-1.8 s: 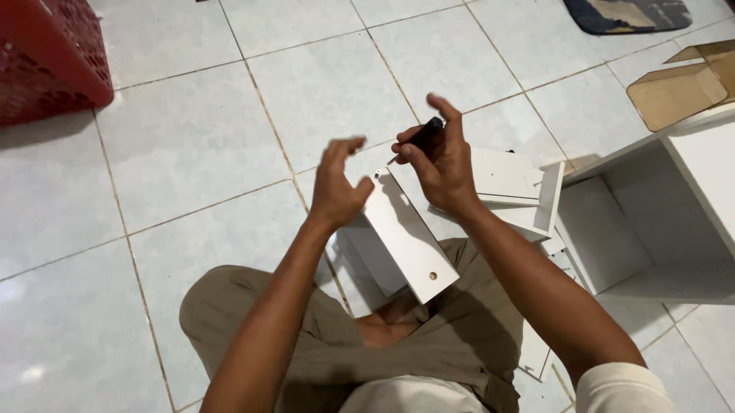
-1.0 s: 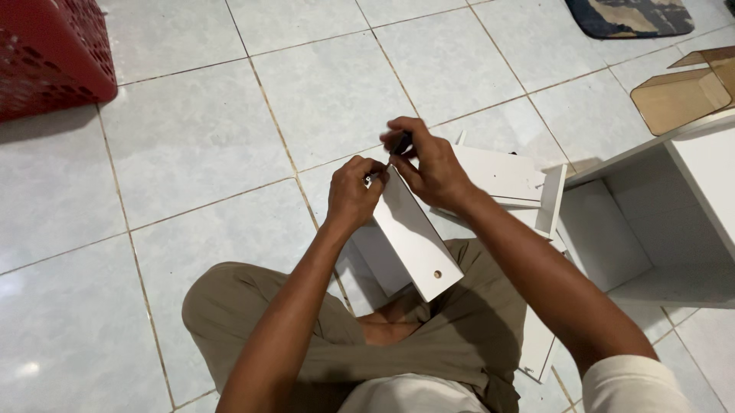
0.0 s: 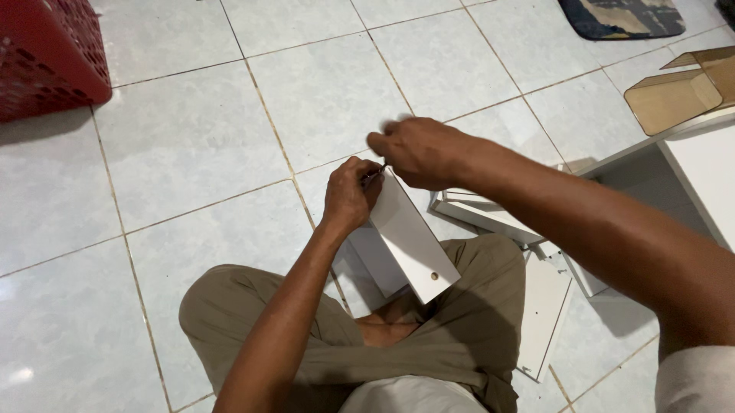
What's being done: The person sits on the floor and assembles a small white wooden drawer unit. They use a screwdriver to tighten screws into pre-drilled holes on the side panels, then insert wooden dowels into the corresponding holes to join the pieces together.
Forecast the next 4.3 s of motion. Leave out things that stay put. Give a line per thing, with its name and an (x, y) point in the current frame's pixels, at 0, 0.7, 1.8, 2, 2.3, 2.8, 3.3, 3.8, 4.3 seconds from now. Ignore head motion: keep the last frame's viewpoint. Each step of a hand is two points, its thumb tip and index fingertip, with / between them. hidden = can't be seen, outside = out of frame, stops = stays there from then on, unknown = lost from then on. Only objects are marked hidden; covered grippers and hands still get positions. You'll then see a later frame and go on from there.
black-handled screwdriver: (385, 164) (388, 151) (421, 146) (419, 146) (397, 160) (382, 157) (375, 157) (374, 167) (371, 172)
left hand: (380, 177)/(378, 170) (382, 175)/(377, 172) (384, 175)/(378, 174) (388, 159)/(374, 164) (339, 167)/(349, 164) (366, 184)/(367, 180) stops
right hand: (392, 154)/(389, 150) (399, 147)/(393, 146) (422, 148)/(429, 143) (420, 151)/(428, 144) (398, 164)/(407, 157) (380, 164)/(390, 156) (372, 159)/(386, 155) (370, 158)/(372, 156) (367, 162)/(372, 154)

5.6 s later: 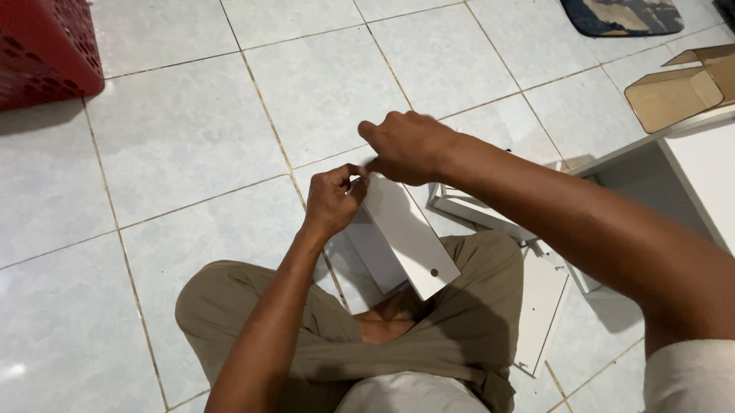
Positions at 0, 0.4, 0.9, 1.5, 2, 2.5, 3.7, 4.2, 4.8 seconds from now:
black-handled screwdriver: hidden (393, 132) (419, 147) (424, 201) (543, 250) (520, 266) (555, 292) (516, 218) (474, 213)
partial white drawer with brown base: (401, 241) (402, 238) (399, 238) (389, 238) (389, 238) (357, 226) (357, 174) (390, 226) (370, 219)
left hand: (365, 182)/(365, 176) (367, 179)/(361, 177) (368, 176)/(360, 178) (419, 180)/(420, 175) (345, 271)/(322, 233) (393, 284)/(389, 274) (356, 204)/(356, 201) (322, 201)/(341, 186) (301, 188)/(317, 185)
right hand: (373, 171)/(374, 145) (398, 132)/(406, 134) (424, 147)/(428, 163) (431, 170)/(405, 166) (526, 243)/(525, 248) (508, 262)/(503, 271) (544, 279)/(534, 281) (505, 215)/(490, 219) (443, 217)/(459, 228)

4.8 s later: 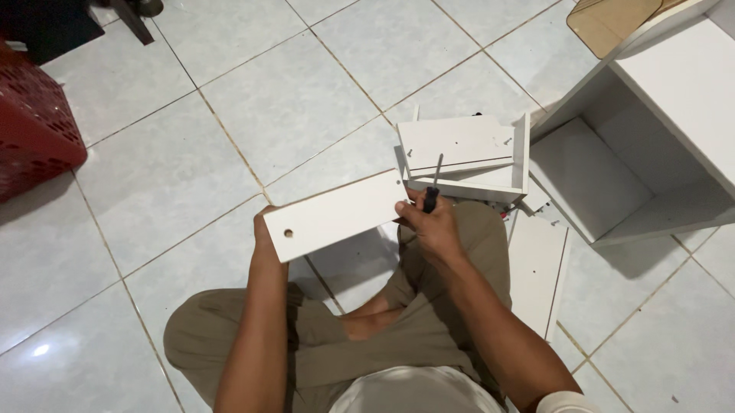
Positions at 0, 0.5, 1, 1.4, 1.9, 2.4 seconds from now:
black-handled screwdriver: (432, 195) (404, 203) (399, 206) (431, 187) (390, 171) (357, 176)
partial white drawer with brown base: (340, 221) (319, 214) (310, 196) (318, 172) (327, 161) (336, 156)
left hand: (275, 206)/(291, 199) (281, 193)/(291, 187) (307, 215)/(321, 193) (331, 188)/(333, 177) (331, 167)/(331, 168) (334, 160)/(333, 167)
right hand: (402, 205)/(421, 213) (376, 210)/(382, 207) (376, 207)/(370, 208) (433, 199)/(428, 197) (392, 166)/(398, 157) (355, 176)/(359, 168)

